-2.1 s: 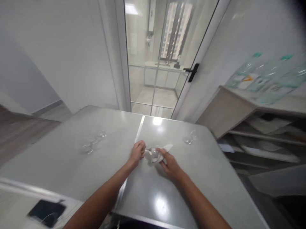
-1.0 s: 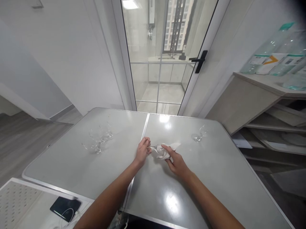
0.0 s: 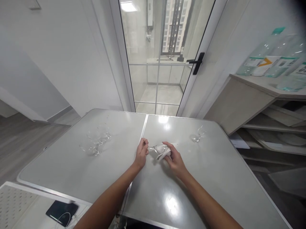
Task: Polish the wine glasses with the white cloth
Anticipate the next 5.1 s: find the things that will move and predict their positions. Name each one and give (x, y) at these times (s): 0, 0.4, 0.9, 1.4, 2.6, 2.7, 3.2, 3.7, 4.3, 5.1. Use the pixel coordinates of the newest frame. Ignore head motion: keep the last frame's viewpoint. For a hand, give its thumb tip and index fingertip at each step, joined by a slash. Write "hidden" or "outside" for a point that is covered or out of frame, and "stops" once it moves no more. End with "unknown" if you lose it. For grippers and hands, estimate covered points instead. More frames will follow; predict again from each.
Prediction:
white cloth: (164, 153) (164, 152) (164, 151) (167, 151) (167, 152) (167, 151) (174, 151) (165, 157) stops
clear wine glass: (157, 150) (157, 150) (157, 150) (157, 151) (159, 149) (160, 151) (162, 154) (160, 158) stops
left hand: (148, 144)/(147, 146) (149, 145)/(148, 146) (149, 147)/(147, 146) (149, 147)/(147, 146) (150, 149)/(148, 149) (152, 150)/(150, 149) (154, 151)/(153, 150) (150, 150)/(150, 150) stops
right hand: (164, 155)/(163, 144) (165, 153)/(164, 142) (163, 159)/(160, 147) (163, 158)/(161, 146) (166, 153)/(166, 141) (166, 158)/(162, 148) (176, 156)/(173, 145) (166, 161)/(165, 162) (160, 159)/(157, 155) (162, 156)/(159, 156)

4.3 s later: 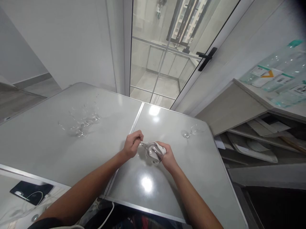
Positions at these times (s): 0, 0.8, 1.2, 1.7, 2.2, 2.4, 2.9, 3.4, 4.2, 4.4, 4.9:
white cloth: (156, 151) (158, 150) (158, 149) (156, 150) (154, 149) (160, 146) (154, 147) (152, 155) (156, 157) (149, 149) (153, 150)
clear wine glass: (151, 149) (153, 148) (153, 148) (150, 147) (150, 146) (155, 146) (158, 136) (148, 142) (150, 142) (147, 139) (148, 139)
left hand: (141, 140)/(141, 143) (143, 141)/(142, 142) (141, 139)/(139, 144) (143, 139)/(141, 142) (146, 137)/(144, 141) (144, 136)/(141, 142) (149, 136)/(147, 141) (148, 136)/(150, 131) (148, 134)/(150, 130) (149, 136)/(147, 128) (147, 138)/(144, 127)
right hand: (152, 150)/(149, 146) (155, 147)/(151, 146) (153, 149)/(150, 146) (155, 151)/(153, 147) (154, 152)/(152, 148) (157, 146)/(155, 143) (156, 145)/(153, 140) (149, 149)/(147, 154) (151, 150)/(150, 158) (146, 150)/(149, 151) (155, 143)/(153, 142)

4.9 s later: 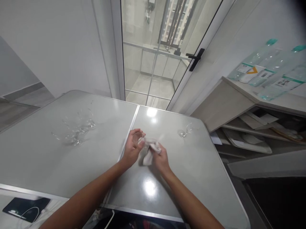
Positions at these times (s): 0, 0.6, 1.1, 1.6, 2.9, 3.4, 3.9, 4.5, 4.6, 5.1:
white cloth: (150, 152) (152, 150) (152, 146) (153, 148) (165, 139) (168, 138) (153, 147) (147, 146) (147, 147) (152, 149)
clear wine glass: (143, 142) (144, 150) (148, 157) (139, 143) (168, 127) (173, 126) stops
left hand: (143, 141)/(139, 131) (148, 157)/(144, 143) (153, 164)/(151, 150) (141, 144)/(134, 134) (145, 141)/(136, 148) (146, 141)/(137, 147) (151, 148)/(150, 145) (147, 138)/(144, 142) (146, 137)/(144, 142) (149, 143)/(150, 143)
right hand: (152, 145)/(150, 145) (148, 149)/(149, 150) (149, 150)/(151, 149) (153, 152)/(149, 146) (169, 143)/(166, 135) (171, 142)/(170, 132) (153, 143)/(151, 137) (155, 146)/(154, 144) (156, 146)/(155, 144) (157, 143)/(160, 145)

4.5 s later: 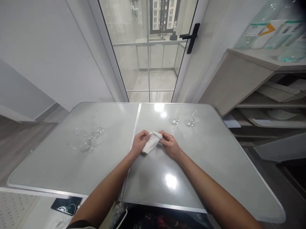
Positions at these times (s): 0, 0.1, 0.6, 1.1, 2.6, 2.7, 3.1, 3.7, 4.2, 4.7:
white cloth: (152, 142) (152, 143) (157, 144) (156, 142) hidden hidden (159, 142) (162, 139) (159, 146) (161, 147)
clear wine glass: (97, 126) (97, 126) (97, 126) (97, 126) (141, 128) (143, 134) (155, 140) (155, 138) (152, 139) (152, 140)
left hand: (150, 135)/(149, 139) (149, 134)/(149, 139) (152, 139)/(154, 139) (139, 130)/(138, 126) (142, 134)/(138, 124) (146, 137)/(143, 127) (151, 144)/(157, 137) (145, 135)/(146, 137) (139, 131)/(139, 136) (140, 132)/(139, 136)

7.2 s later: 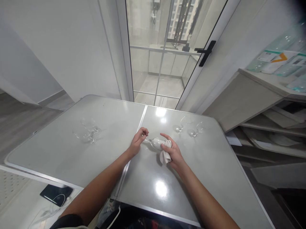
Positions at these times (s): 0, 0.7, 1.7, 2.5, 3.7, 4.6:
white cloth: (165, 151) (164, 150) (178, 143) (167, 141) (165, 146) (158, 147)
clear wine glass: (155, 143) (156, 142) (165, 139) (163, 138) (169, 142) (167, 141)
left hand: (146, 135)/(147, 135) (144, 136)/(144, 135) (155, 141)/(153, 143) (155, 141)/(151, 146) (161, 147)/(157, 150) (164, 154)/(167, 149)
right hand: (161, 144)/(162, 134) (160, 147)/(160, 136) (175, 138)/(181, 130) (172, 150)/(176, 127) (168, 146)/(168, 136) (162, 145)/(160, 142)

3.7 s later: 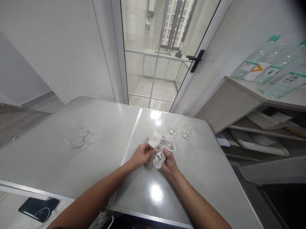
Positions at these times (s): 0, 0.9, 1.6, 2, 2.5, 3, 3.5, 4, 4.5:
white cloth: (160, 149) (153, 150) (148, 162) (148, 162) (150, 156) (149, 158) (155, 148) (160, 149) (160, 148)
clear wine glass: (164, 146) (162, 144) (152, 147) (149, 145) (147, 145) (147, 144) (145, 139) (150, 150) (151, 153)
left hand: (156, 150)/(152, 154) (159, 158)/(162, 153) (148, 144)/(154, 139) (146, 145)/(150, 137) (144, 144)/(148, 136) (142, 144)/(148, 136) (141, 142)/(141, 130) (152, 161)/(151, 144) (153, 167)/(153, 148)
right hand: (163, 149)/(163, 140) (156, 148)/(155, 145) (151, 153)/(148, 153) (148, 153)/(146, 154) (148, 151)/(149, 156) (147, 154)/(147, 158) (161, 140)/(159, 137) (155, 149)/(154, 145) (154, 150)/(153, 145)

